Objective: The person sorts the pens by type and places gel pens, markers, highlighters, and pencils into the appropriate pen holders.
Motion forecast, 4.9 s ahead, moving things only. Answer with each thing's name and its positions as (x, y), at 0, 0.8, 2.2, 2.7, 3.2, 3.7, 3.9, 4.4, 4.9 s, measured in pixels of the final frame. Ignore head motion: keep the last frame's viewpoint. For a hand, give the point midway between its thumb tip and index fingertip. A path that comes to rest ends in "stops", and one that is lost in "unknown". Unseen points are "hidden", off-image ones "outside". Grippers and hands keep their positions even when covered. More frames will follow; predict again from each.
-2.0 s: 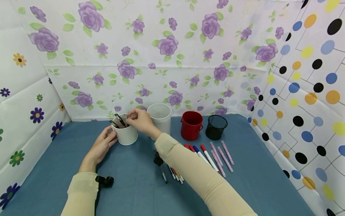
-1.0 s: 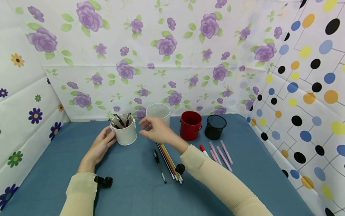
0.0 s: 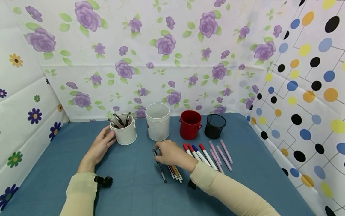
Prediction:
black gel pen: (160, 166) (159, 167) (151, 164) (148, 149) (145, 134) (141, 119) (138, 114) (132, 108) (127, 106)
right hand: (153, 152) (156, 160) (149, 162) (146, 148) (143, 132) (139, 119) (137, 114) (131, 107) (127, 105)

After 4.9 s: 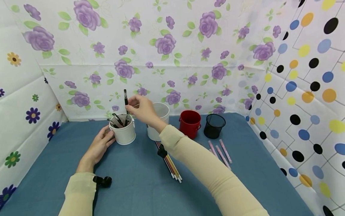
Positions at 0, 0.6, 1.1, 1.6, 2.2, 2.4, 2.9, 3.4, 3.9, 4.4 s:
black gel pen: (127, 106) (128, 109) (126, 113) (125, 115) (125, 116) (125, 117) (125, 121) (127, 120) hidden hidden
right hand: (126, 105) (127, 108) (125, 113) (124, 116) (125, 118) (125, 118) (126, 119) (131, 119) (146, 121) (163, 124)

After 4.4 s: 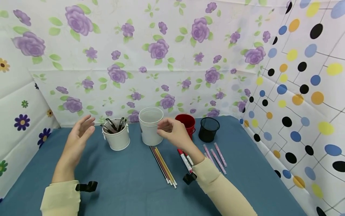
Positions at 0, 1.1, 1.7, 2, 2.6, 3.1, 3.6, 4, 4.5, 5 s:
left hand: (92, 120) (119, 119) (135, 122) (137, 121) (139, 122) (140, 125) stops
right hand: (156, 128) (174, 129) (174, 130) (174, 130) (173, 132) (172, 132) (171, 134) (170, 135) (162, 144) (157, 157)

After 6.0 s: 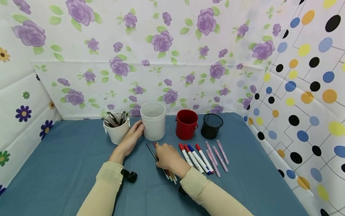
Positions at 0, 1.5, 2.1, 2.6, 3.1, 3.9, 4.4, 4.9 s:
black striped pencil: (157, 160) (163, 146) (170, 105) (163, 90) (161, 95) (160, 98) (155, 108) (155, 108)
right hand: (158, 161) (162, 148) (167, 111) (161, 95) (158, 100) (158, 104) (158, 103) (161, 107)

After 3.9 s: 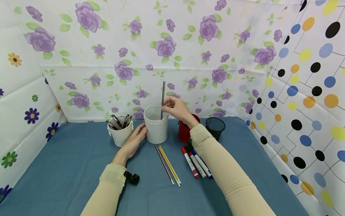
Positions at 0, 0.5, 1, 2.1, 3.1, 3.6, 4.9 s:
black striped pencil: (163, 101) (158, 111) stops
right hand: (161, 107) (161, 106) (164, 110) (164, 147) (162, 159) (163, 166) (165, 170)

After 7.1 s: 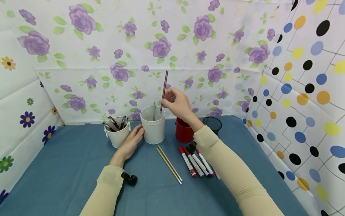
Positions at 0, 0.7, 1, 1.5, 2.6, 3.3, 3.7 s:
red striped pencil: (164, 92) (157, 100) (157, 100) (152, 111) stops
right hand: (161, 99) (155, 106) (155, 106) (156, 107) (160, 130) (160, 142) (159, 149)

